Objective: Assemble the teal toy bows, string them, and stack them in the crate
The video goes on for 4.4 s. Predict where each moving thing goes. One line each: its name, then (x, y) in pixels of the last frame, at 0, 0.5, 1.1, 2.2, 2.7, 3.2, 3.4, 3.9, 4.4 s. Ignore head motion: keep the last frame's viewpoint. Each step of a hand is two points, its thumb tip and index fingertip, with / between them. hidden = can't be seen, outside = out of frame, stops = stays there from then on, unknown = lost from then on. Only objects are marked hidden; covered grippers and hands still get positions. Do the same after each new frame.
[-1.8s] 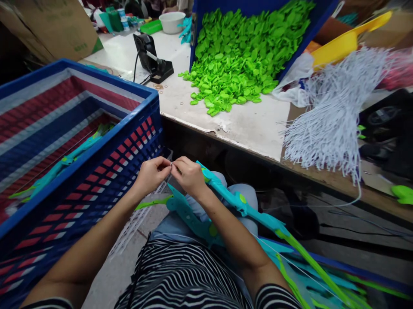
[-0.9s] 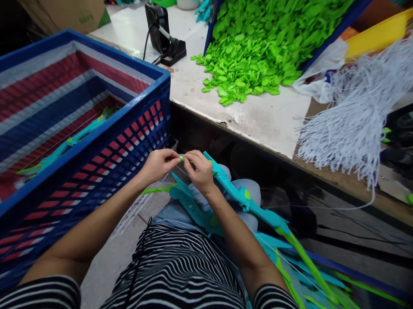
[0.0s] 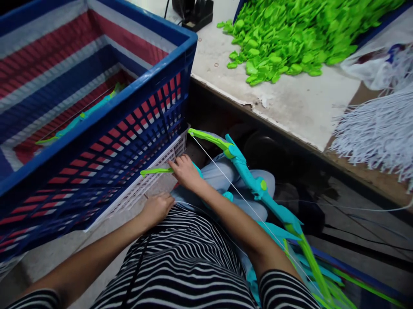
teal and green toy bow: (227, 206) (233, 233) (236, 240) (231, 241) (231, 238) (242, 244) (242, 245) (242, 241) (245, 241)
white bow string: hidden (217, 247) (190, 225) (196, 222) (217, 229) (238, 236) (237, 234) (239, 233) (241, 232)
left hand: (176, 204)/(176, 209) (194, 200)/(198, 192) (165, 161)/(166, 165) (174, 152)/(173, 148) (177, 152)/(176, 150) (189, 135)/(188, 136) (185, 131)/(182, 133) (196, 134)/(189, 138) (197, 140)/(192, 138)
right hand: (172, 172)/(167, 162) (180, 177)/(178, 164) (186, 180)/(183, 168) (185, 170)/(183, 159) (189, 136)/(189, 143) (185, 150)/(180, 153) (187, 144)/(181, 144) (193, 133)/(183, 128) (194, 136)/(189, 141)

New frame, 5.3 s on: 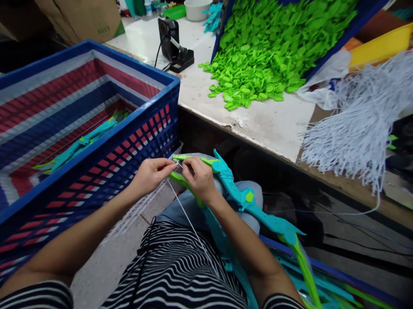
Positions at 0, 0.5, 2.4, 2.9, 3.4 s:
teal and green toy bow: (248, 198) (245, 204) (78, 139) (83, 135) (84, 137)
teal and green toy bow: (227, 257) (227, 248) (99, 147) stops
white bow string: hidden (222, 207) (67, 128) (78, 130) (71, 134)
white bow string: (200, 242) (199, 255) (70, 133) (80, 133) hidden
left hand: (176, 166)/(177, 168) (204, 229)/(216, 229) (73, 151)/(69, 151) (87, 152)/(85, 153) (83, 142)/(77, 140)
right hand: (186, 164)/(182, 167) (236, 200)/(238, 187) (121, 107)/(125, 113) (126, 106)/(124, 111) (130, 108)/(124, 110)

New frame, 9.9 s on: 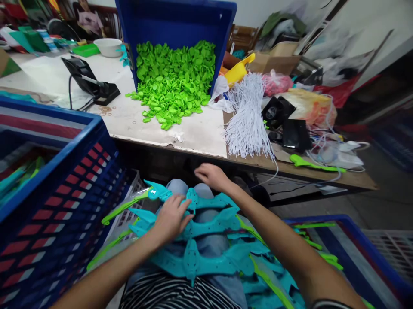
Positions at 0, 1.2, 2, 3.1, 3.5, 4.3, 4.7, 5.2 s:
teal and green toy bow: (191, 200) (199, 192) (196, 191) (199, 196) (199, 193) (206, 197) stops
small green plastic cap: hidden (204, 146) (199, 188) (202, 194) hidden hidden hidden hidden
small green plastic cap: hidden hidden hidden hidden (187, 126) (208, 198) (206, 203) (209, 203)
left hand: (191, 219)/(191, 204) (206, 206)/(202, 181) (201, 180)/(199, 186) (199, 211)/(205, 191) (198, 199)/(200, 190) (215, 185)/(202, 195) (214, 198)/(204, 197) (211, 201)/(206, 196)
right hand: (196, 174)/(192, 174) (206, 145)/(204, 143) (198, 192)/(195, 190) (184, 126)/(182, 119) (184, 127)/(181, 124) (210, 204)/(205, 198) (206, 205)/(205, 199) (205, 206)/(209, 185)

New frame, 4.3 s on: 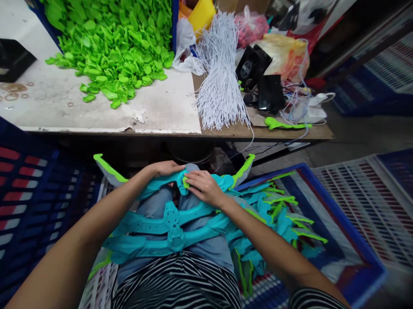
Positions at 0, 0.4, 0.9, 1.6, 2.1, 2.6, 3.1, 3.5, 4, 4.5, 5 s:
teal and green toy bow: (183, 181) (185, 182) (187, 181) (178, 188) (175, 190) (175, 196) (171, 187) (172, 186) (169, 185) (177, 190) (178, 184)
small green plastic cap: (186, 182) (186, 187) (189, 186) (179, 183) (181, 186) (183, 189) (185, 192) (186, 191) (180, 189) (179, 184) (178, 181)
white bow string: (250, 144) (250, 144) (250, 144) (250, 144) (271, 142) (279, 142) (275, 155) (275, 156) (269, 154) (240, 180) (195, 216)
left hand: (190, 167)/(180, 180) (191, 181)/(183, 180) (190, 184)/(185, 179) (179, 198)/(189, 189) (244, 171)/(243, 166) (300, 164)/(290, 172) (260, 219)/(265, 221) (258, 217)/(267, 220) (259, 222)/(267, 221) (251, 194)/(250, 197) (155, 211)/(150, 207)
right hand: (188, 188)/(183, 182) (186, 188)/(184, 182) (185, 190)/(185, 167) (242, 161)/(244, 156) (275, 152)/(270, 157) (271, 195)/(257, 191) (278, 215)/(272, 217) (276, 217)/(270, 218) (266, 218)/(262, 214) (270, 212)/(278, 199) (249, 183)/(248, 176)

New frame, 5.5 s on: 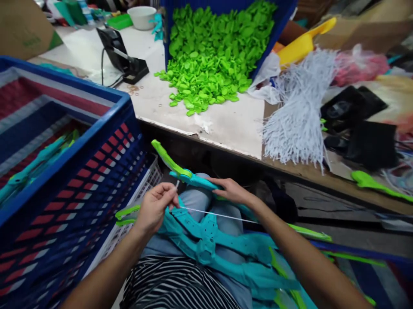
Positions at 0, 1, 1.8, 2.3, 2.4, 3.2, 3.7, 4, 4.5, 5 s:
teal and green toy bow: (209, 229) (209, 229) (209, 229) (209, 229) (209, 229) (209, 229) (209, 229) (209, 229) (209, 229) (214, 237)
small green plastic cap: hidden hidden hidden hidden hidden (219, 198) (222, 202) (221, 200) (227, 202) (235, 201)
white bow string: (226, 216) (224, 196) (213, 197) (209, 198) (210, 199) (228, 215) (230, 217) (230, 217) (230, 230) (227, 207)
left hand: (178, 186)/(174, 191) (158, 145)/(157, 149) (159, 151)/(157, 151) (155, 160)/(152, 162) (153, 163)/(157, 163) (150, 154)/(150, 155) (151, 156)/(151, 159) (154, 164)/(155, 163) (162, 167)/(163, 167) (170, 142)/(172, 142)
right hand: (212, 192)/(201, 180) (212, 190)/(202, 178) (176, 156)/(172, 150) (164, 143)/(165, 148) (183, 121)/(182, 125) (155, 159)/(153, 162) (151, 159)/(144, 153) (154, 160)/(150, 161) (164, 165)/(159, 167) (198, 212)/(197, 203)

